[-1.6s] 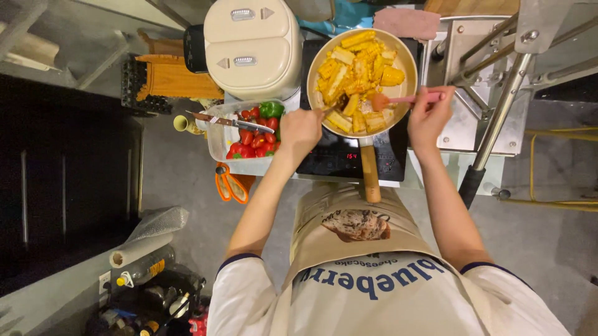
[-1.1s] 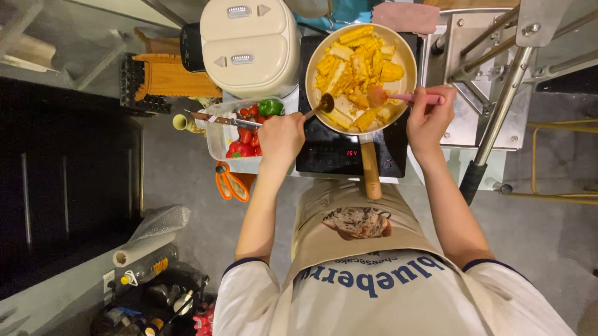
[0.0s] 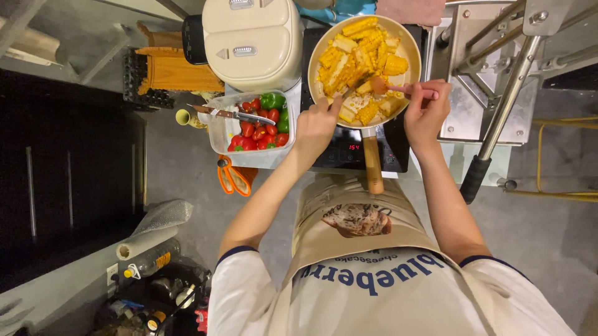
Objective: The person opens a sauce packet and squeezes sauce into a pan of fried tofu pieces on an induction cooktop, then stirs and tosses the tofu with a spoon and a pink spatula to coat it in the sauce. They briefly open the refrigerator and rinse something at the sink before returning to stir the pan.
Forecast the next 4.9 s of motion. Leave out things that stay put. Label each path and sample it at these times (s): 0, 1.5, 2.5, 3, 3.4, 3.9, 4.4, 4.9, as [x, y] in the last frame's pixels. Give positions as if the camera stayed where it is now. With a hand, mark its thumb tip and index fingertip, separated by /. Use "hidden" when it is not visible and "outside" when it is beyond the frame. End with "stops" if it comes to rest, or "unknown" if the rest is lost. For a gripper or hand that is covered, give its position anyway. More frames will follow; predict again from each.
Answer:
dark metal spoon: [346, 95] [327, 79] [339, 67] [321, 62] [333, 75] [314, 93] [331, 92] [310, 102]
pink spatula: [404, 90] [407, 68] [414, 77] [426, 53] [409, 73] [420, 84] [404, 81] [425, 89]
left hand: [326, 116]/[333, 98] [312, 81]/[313, 78] [308, 84]/[320, 74] [302, 63]/[301, 64] [313, 78]/[313, 78] [297, 89]/[294, 88] [317, 95]/[316, 97] [296, 101]/[290, 100]
right hand: [417, 83]/[422, 88] [426, 56]/[432, 60] [425, 73]/[429, 74] [443, 36]/[446, 45] [425, 64]/[432, 67] [438, 61]/[444, 66] [424, 70]/[430, 75] [441, 74]/[448, 80]

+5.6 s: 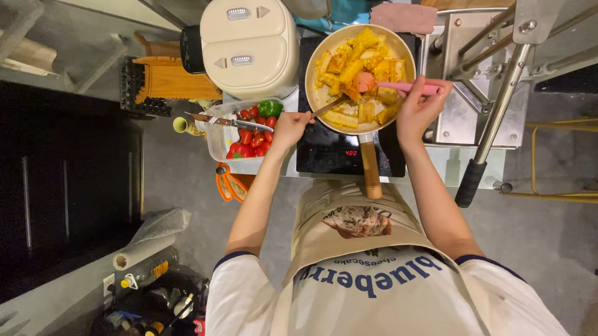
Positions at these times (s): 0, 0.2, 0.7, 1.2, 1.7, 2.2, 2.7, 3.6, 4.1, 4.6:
dark metal spoon: [327, 106] [315, 97] [324, 84] [311, 74] [312, 81] [313, 88] [309, 84] [303, 77] [323, 103] [319, 112]
pink spatula: [398, 86] [402, 87] [403, 92] [421, 80] [414, 64] [421, 81] [409, 93] [419, 87] [402, 106] [412, 96]
left hand: [309, 114]/[311, 121] [301, 105]/[302, 112] [317, 98]/[318, 83] [300, 89]/[301, 81] [304, 80]/[302, 83] [299, 96]/[297, 98] [305, 82]/[303, 81] [295, 86]/[293, 87] [311, 104]/[308, 104] [304, 119]/[301, 123]
right hand: [421, 77]/[427, 82] [427, 80]/[433, 84] [424, 85]/[430, 89] [439, 72]/[444, 79] [434, 46]/[438, 54] [441, 67]/[448, 70] [416, 85]/[414, 95] [430, 79]/[429, 88] [414, 95]/[401, 102] [424, 87]/[411, 94]

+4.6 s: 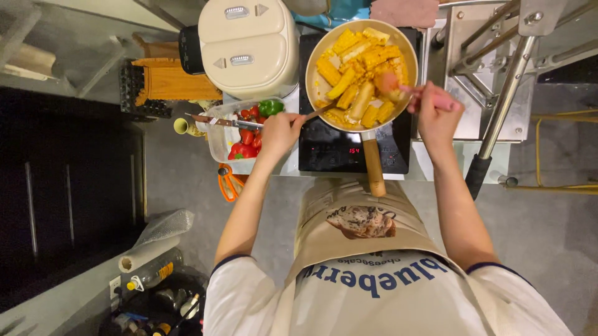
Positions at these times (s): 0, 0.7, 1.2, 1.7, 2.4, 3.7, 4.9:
dark metal spoon: [320, 111] [335, 88] [313, 72] [313, 73] [340, 95] [327, 85] [307, 91]
pink spatula: [414, 92] [403, 92] [423, 77] [428, 83] [401, 100] [407, 88] [415, 85]
left hand: [305, 118]/[302, 122] [322, 98]/[319, 104] [301, 85]/[298, 90] [298, 76]/[295, 77] [323, 120]/[319, 115] [317, 87]/[317, 87] [297, 102]/[293, 107]
right hand: [427, 83]/[413, 91] [412, 83]/[399, 92] [428, 70]/[425, 78] [441, 68]/[427, 81] [405, 94]/[398, 96] [418, 77]/[404, 86] [420, 78]/[412, 84]

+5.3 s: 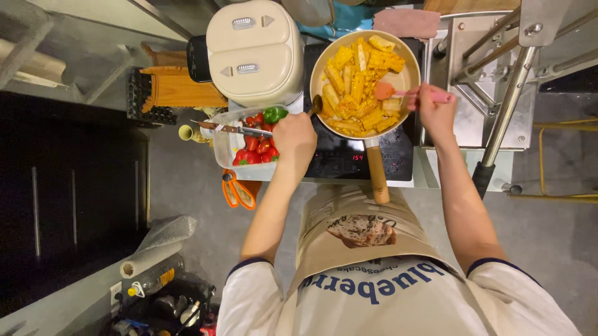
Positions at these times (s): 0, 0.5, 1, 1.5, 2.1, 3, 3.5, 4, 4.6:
dark metal spoon: [313, 109] [320, 97] [335, 104] [325, 64] [327, 85] [325, 97] [323, 74] [342, 107] [334, 111]
pink spatula: [413, 94] [383, 109] [441, 91] [427, 66] [404, 87] [400, 96] [419, 91] [411, 101] [418, 93]
left hand: [305, 121]/[304, 123] [306, 105]/[304, 108] [322, 110]/[320, 111] [311, 71]/[306, 75] [318, 87]/[317, 87] [314, 99]/[313, 101] [310, 91]/[308, 87] [332, 110]/[331, 111] [322, 102]/[317, 98]
right hand: [423, 81]/[410, 91] [389, 106]/[381, 112] [449, 86]/[438, 94] [431, 53]/[420, 63] [414, 78]/[405, 87] [408, 90]/[399, 96] [424, 76]/[424, 89] [422, 95]/[410, 104] [423, 79]/[423, 94]

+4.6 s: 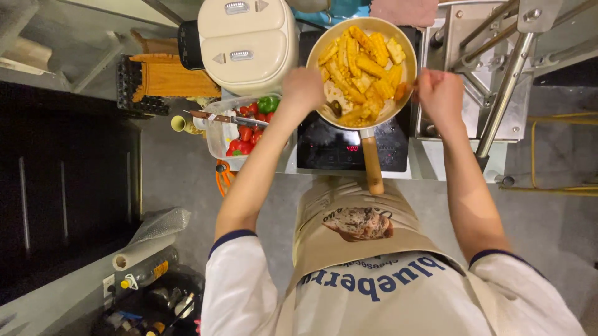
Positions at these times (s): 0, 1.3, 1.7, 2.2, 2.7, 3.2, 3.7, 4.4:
dark metal spoon: [330, 104] [341, 94] [316, 48] [337, 57] [328, 51] [312, 82] [320, 91] [324, 98]
pink spatula: [414, 86] [412, 109] [419, 66] [418, 95] [418, 69] [417, 80] [411, 89] [407, 106]
left hand: [318, 94]/[313, 90] [323, 106]/[321, 104] [306, 49]/[305, 52] [315, 69]/[316, 68] [312, 60]/[312, 60] [298, 80]/[296, 80] [309, 91]/[302, 92] [312, 96]/[308, 99]
right hand: [420, 71]/[419, 86] [423, 94]/[411, 104] [423, 51]/[424, 65] [417, 88]/[412, 94] [420, 60]/[419, 68] [425, 67]/[413, 81] [418, 78]/[408, 90] [416, 94]/[403, 102]

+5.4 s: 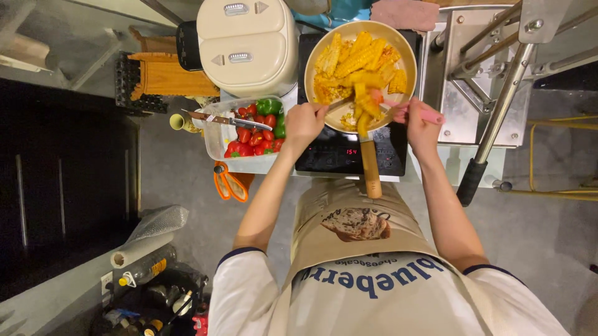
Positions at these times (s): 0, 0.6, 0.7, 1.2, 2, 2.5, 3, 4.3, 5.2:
dark metal spoon: [336, 105] [353, 110] [345, 101] [310, 61] [322, 88] [338, 42] [334, 64] [329, 88] [346, 91]
pink spatula: [405, 107] [425, 98] [425, 97] [430, 90] [405, 92] [419, 79] [408, 85] [411, 102] [428, 81]
left hand: [325, 107]/[323, 109] [332, 119]/[329, 116] [327, 112]/[324, 109] [301, 65]/[296, 67] [310, 88]/[307, 87] [326, 44]/[317, 46] [319, 69]/[315, 69] [317, 90]/[314, 93] [328, 108]/[324, 111]
right hand: [414, 97]/[400, 107] [433, 90]/[421, 97] [431, 89]/[421, 96] [436, 78]/[422, 89] [416, 85]/[403, 93] [429, 68]/[414, 79] [420, 80]/[409, 88] [414, 89]/[399, 97] [433, 74]/[425, 81]

